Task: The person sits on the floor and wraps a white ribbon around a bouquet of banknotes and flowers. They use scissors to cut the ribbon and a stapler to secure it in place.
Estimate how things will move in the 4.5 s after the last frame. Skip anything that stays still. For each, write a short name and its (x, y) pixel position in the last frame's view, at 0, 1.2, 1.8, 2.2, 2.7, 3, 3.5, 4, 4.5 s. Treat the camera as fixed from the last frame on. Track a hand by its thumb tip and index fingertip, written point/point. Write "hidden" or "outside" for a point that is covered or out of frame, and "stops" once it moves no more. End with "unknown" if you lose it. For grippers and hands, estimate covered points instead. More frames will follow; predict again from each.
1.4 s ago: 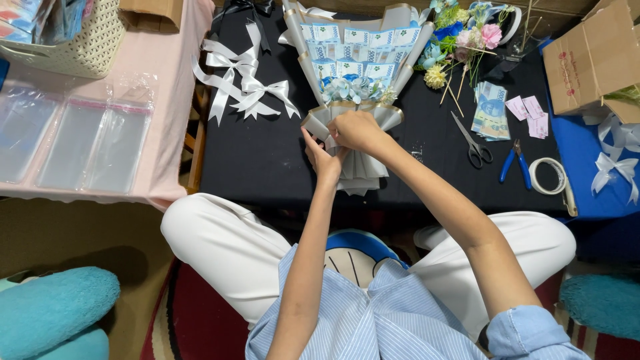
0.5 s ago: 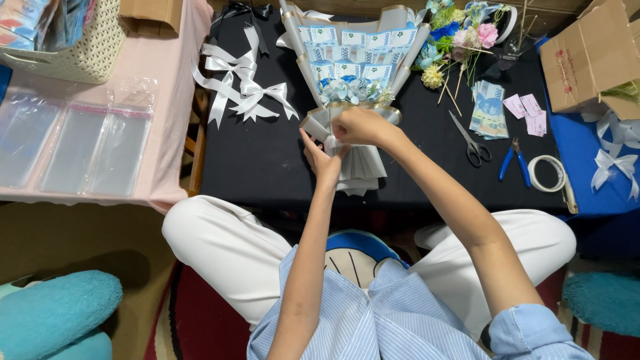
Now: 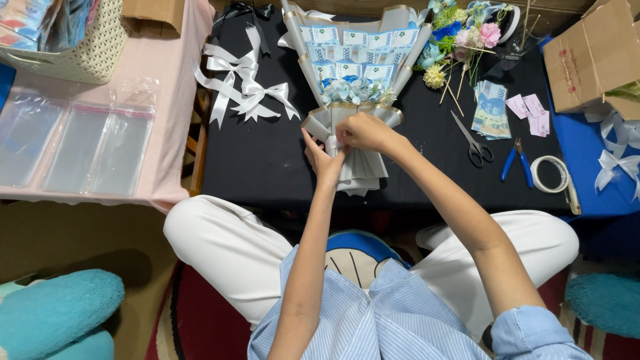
white satin ribbon band: (332, 143) (334, 143) (346, 141) (346, 141) (345, 140) (344, 138) (350, 140) (359, 140) (356, 141)
left hand: (351, 145)/(303, 128) (349, 144)/(302, 129) (350, 145)/(302, 128) (344, 142)/(301, 128) (340, 142)/(299, 128) (340, 140)/(298, 127) (335, 133)/(297, 130) (339, 139)/(301, 128) (347, 138)/(318, 139)
right hand: (344, 142)/(343, 143) (345, 142)/(332, 129) (367, 137)/(362, 137) (369, 148)/(357, 145) (368, 146)/(351, 144) (366, 145)/(349, 144) (377, 149)/(358, 134) (391, 146)/(388, 139) (371, 141)/(372, 151)

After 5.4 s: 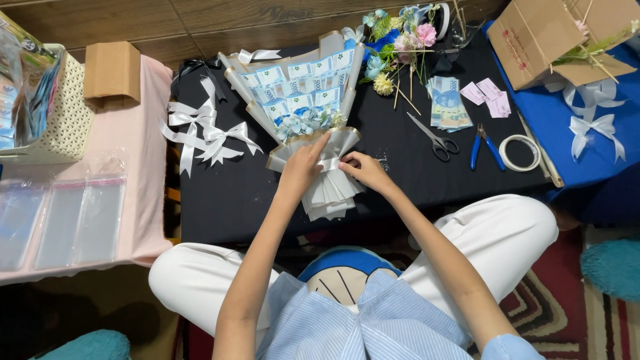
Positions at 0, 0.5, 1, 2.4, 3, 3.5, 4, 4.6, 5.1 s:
white satin ribbon band: (329, 164) (329, 165) (329, 164) (311, 169) (311, 169) (324, 164) (328, 163) (329, 163) (324, 162)
left hand: (318, 168)/(329, 132) (319, 166)/(331, 132) (318, 164)/(334, 132) (293, 202)/(281, 180) (287, 206)/(277, 186) (313, 183)/(324, 168) (319, 173)/(325, 159) (316, 164)/(327, 151) (317, 167)/(325, 147)
right hand: (339, 165)/(341, 160) (340, 163)/(343, 160) (342, 172)/(339, 164) (324, 162)/(321, 159) (322, 162)/(323, 155) (352, 167)/(338, 166) (334, 170)/(334, 169) (334, 171)/(333, 170) (329, 171)/(330, 172)

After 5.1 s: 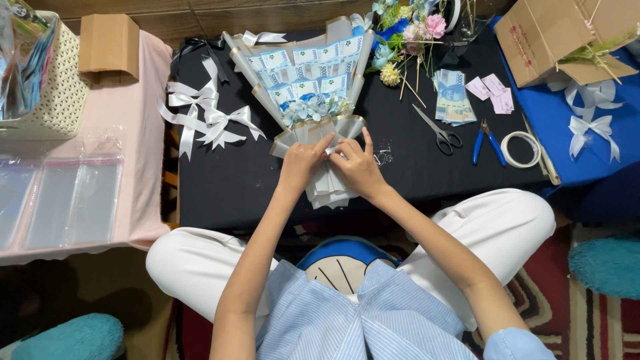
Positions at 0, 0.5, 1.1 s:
white satin ribbon band: (329, 151) (322, 156) (315, 158)
left hand: (322, 155)/(332, 136) (319, 156)/(327, 134) (314, 159)/(316, 133)
right hand: (334, 160)/(335, 160) (326, 154)/(330, 157) (327, 147)/(330, 158)

